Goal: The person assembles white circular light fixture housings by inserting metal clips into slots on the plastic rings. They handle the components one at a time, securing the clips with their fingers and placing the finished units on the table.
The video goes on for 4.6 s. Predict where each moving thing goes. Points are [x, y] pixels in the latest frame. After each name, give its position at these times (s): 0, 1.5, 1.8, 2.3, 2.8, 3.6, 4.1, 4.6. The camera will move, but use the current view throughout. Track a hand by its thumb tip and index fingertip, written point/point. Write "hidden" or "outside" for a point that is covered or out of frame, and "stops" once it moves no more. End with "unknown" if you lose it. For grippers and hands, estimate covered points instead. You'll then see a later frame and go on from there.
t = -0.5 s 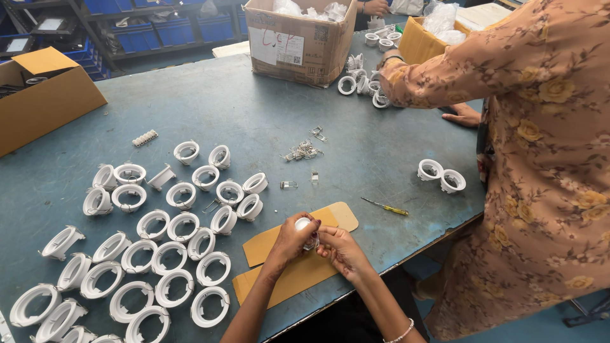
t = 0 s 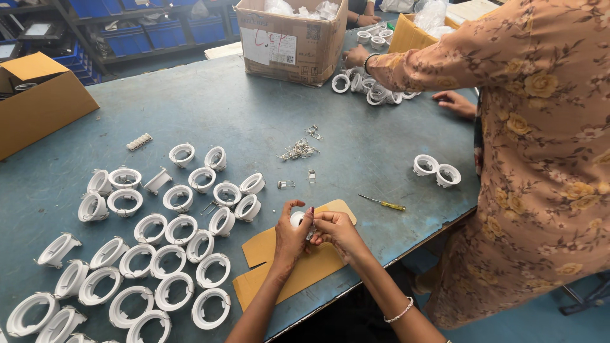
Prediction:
white plastic ring housing: [299, 222] [308, 232] [307, 239] [310, 236] [312, 237] [310, 238] [312, 236] [315, 232]
metal spring clip: [313, 230] [311, 211] [310, 220] [320, 226] [319, 226] [318, 226] [322, 227] [327, 228]
left hand: [311, 210]/[304, 212] [303, 206]/[318, 218] [306, 214]/[318, 227] [319, 220]/[316, 223] [320, 218]/[321, 228] [316, 220]/[321, 227] [319, 224]/[320, 226] [321, 228]/[320, 222]
right hand: [314, 219]/[306, 221] [311, 213]/[308, 210] [313, 220]/[307, 216] [325, 228]/[318, 228] [323, 225]/[328, 234] [320, 225]/[324, 229] [329, 226]/[327, 230] [332, 224]/[331, 227]

